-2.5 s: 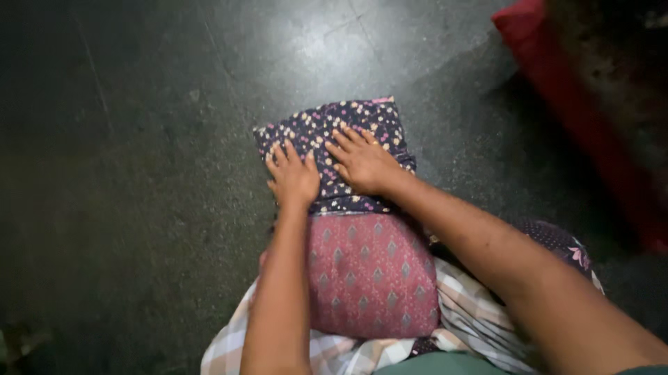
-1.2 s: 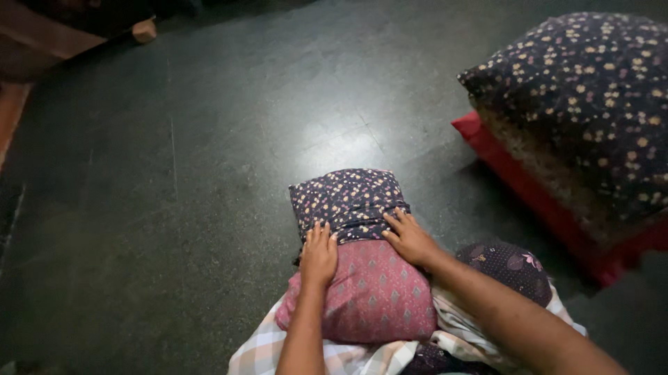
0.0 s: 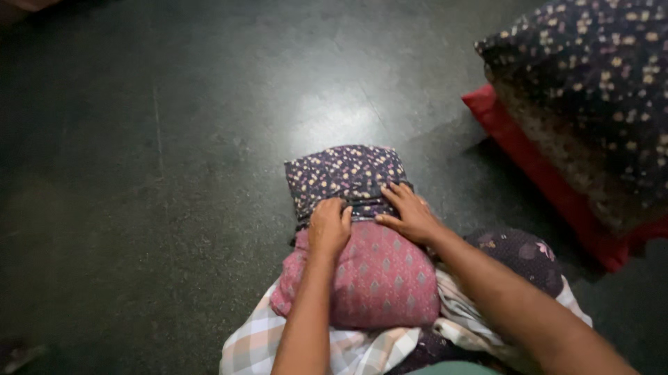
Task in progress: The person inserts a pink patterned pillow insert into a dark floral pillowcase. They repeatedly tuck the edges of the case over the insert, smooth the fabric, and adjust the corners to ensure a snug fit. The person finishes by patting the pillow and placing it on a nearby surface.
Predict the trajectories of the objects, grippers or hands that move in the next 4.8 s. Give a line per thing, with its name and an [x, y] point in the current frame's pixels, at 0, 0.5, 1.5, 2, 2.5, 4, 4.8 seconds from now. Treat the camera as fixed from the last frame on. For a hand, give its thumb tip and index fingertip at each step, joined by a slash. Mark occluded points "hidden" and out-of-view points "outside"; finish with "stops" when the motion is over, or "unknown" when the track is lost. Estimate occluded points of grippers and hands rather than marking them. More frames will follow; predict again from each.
left hand: [350, 208]/[344, 205] [362, 213]/[349, 198] [353, 197]/[352, 197] [362, 205]/[357, 190] [358, 202]/[356, 201] [362, 204]/[357, 193] [359, 190]/[359, 190]
right hand: [378, 218]/[384, 187] [377, 216]/[380, 192] [380, 199]/[377, 183] [382, 191]/[382, 189] [387, 198]/[384, 195] [390, 196]/[389, 191] [386, 190]/[386, 188]

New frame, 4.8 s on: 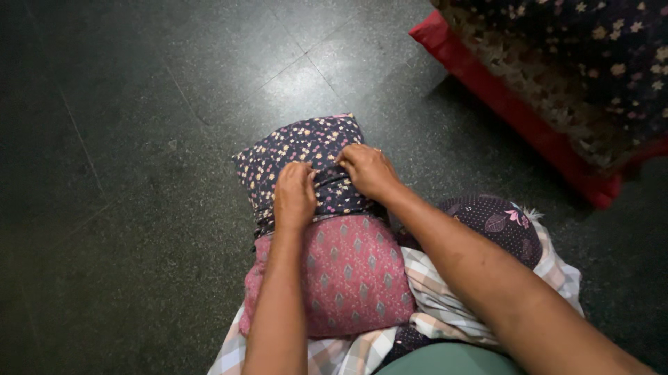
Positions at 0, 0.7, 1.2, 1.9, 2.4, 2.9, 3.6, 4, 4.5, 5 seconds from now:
left hand: [310, 173]/[310, 173] [292, 177]/[291, 174] [298, 191]/[297, 193] [304, 208]/[304, 207] [322, 162]/[299, 144] [326, 167]/[298, 152] [323, 160]/[300, 144] [261, 158]/[241, 156] [292, 168]/[272, 156] [283, 181]/[260, 173]
right hand: [343, 164]/[342, 161] [338, 166]/[335, 163] [341, 193]/[338, 192] [346, 206]/[340, 207] [343, 196]/[342, 198] [315, 145]/[318, 126] [328, 152]/[326, 134] [324, 155]/[320, 137] [324, 154]/[321, 135] [349, 140]/[355, 153]

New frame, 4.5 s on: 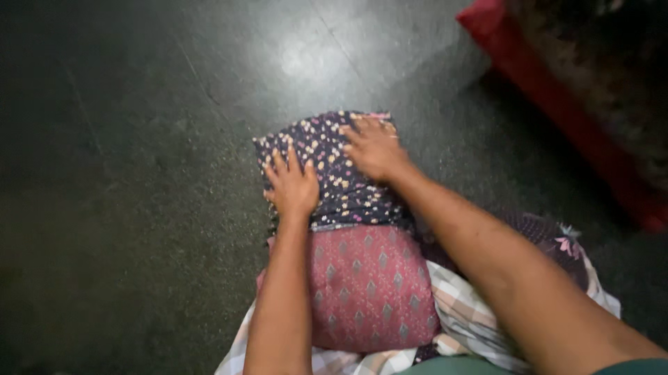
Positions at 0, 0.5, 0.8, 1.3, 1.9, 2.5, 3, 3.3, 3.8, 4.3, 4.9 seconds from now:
dark floral pillowcase: [332, 173] [333, 168] [324, 166] [327, 156] [280, 144] [290, 151] [295, 148] [299, 150] [294, 155] [301, 171] [310, 173]
pink patterned pillow insert: [357, 286] [357, 289] [354, 288] [350, 279] [327, 273] [315, 260] [324, 263] [329, 266] [328, 266] [327, 286] [337, 293]
left hand: [311, 164]/[289, 149] [300, 177]/[274, 166] [305, 181]/[281, 169] [313, 175]/[296, 161] [232, 180]/[246, 170] [243, 188]/[223, 183] [269, 188]/[251, 173] [287, 186]/[279, 171] [270, 181]/[269, 174] [290, 197]/[286, 207] [302, 200]/[295, 208]
right hand: [347, 151]/[344, 128] [375, 136]/[378, 149] [358, 142]/[367, 148] [369, 143]/[371, 142] [324, 155]/[309, 144] [360, 152]/[354, 161] [346, 159]/[352, 145] [329, 166]/[330, 143] [314, 166]/[313, 156] [325, 190]/[331, 191] [334, 209]/[336, 206]

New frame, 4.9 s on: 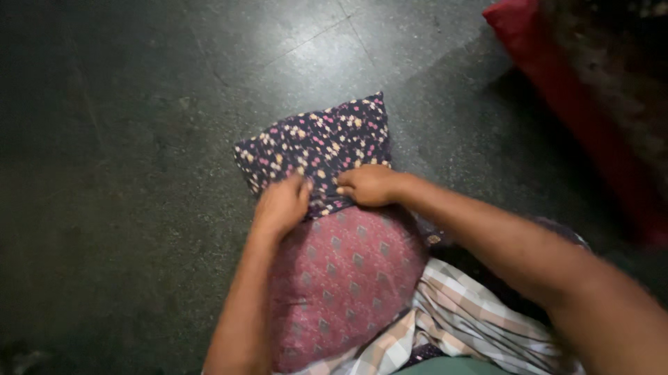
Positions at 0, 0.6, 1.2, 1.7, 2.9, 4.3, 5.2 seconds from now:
dark floral pillowcase: [317, 153] [315, 150] [314, 148] [316, 157] [319, 155] [304, 128] [315, 134]
pink patterned pillow insert: [341, 276] [352, 261] [350, 257] [342, 273] [349, 261] [346, 239] [355, 248]
left hand: [307, 180]/[299, 188] [333, 155]/[308, 127] [333, 163]/[310, 131] [253, 173]/[235, 169] [314, 167]/[286, 148] [306, 171]/[303, 170] [354, 194]/[324, 160]
right hand: [339, 191]/[341, 189] [321, 139]/[316, 118] [322, 145]/[324, 122] [325, 155]/[325, 128] [377, 132]/[391, 123] [343, 153]/[345, 148] [362, 177]/[373, 174]

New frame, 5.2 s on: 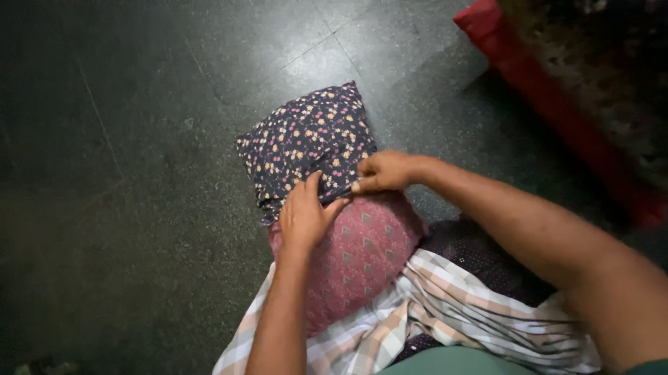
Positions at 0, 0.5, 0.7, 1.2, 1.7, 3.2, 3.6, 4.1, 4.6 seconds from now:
left hand: [347, 200]/[317, 169] [325, 170]/[319, 163] [322, 168]/[320, 168] [319, 170]/[317, 171] [336, 170]/[334, 171] [328, 162]/[301, 145] [301, 187]/[279, 172] [270, 214]/[271, 209] [267, 216]/[267, 213]
right hand: [355, 184]/[367, 181] [360, 152]/[361, 148] [365, 151]/[367, 147] [373, 152]/[373, 149] [377, 166]/[376, 162] [363, 133]/[368, 108] [361, 150]/[375, 123] [303, 212]/[299, 197] [290, 213]/[290, 203]

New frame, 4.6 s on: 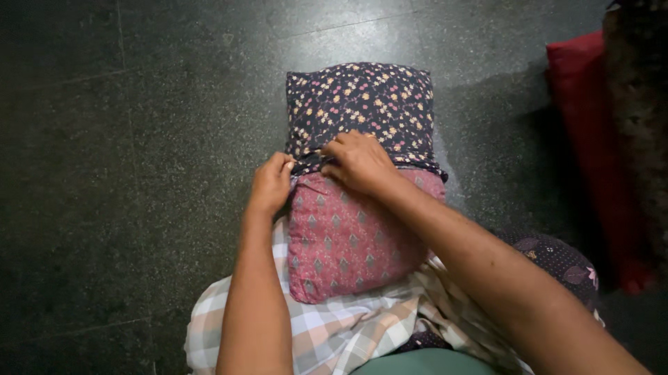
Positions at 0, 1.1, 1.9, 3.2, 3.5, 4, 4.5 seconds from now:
dark floral pillowcase: [361, 119] [342, 130] [370, 116] [393, 126] [398, 136] [394, 132] [392, 131]
pink patterned pillow insert: [358, 230] [370, 239] [372, 230] [385, 242] [380, 251] [378, 243] [367, 239]
left hand: [290, 162]/[290, 160] [294, 204]/[292, 210] [312, 178]/[311, 166] [361, 193]/[354, 184] [379, 208]/[372, 199] [436, 197]/[424, 192] [441, 214]/[438, 209]
right hand: [326, 167]/[329, 158] [322, 194]/[327, 191] [381, 176]/[399, 162] [451, 191]/[449, 179] [448, 210]/[441, 200] [455, 209]/[452, 200] [440, 176]/[442, 168]

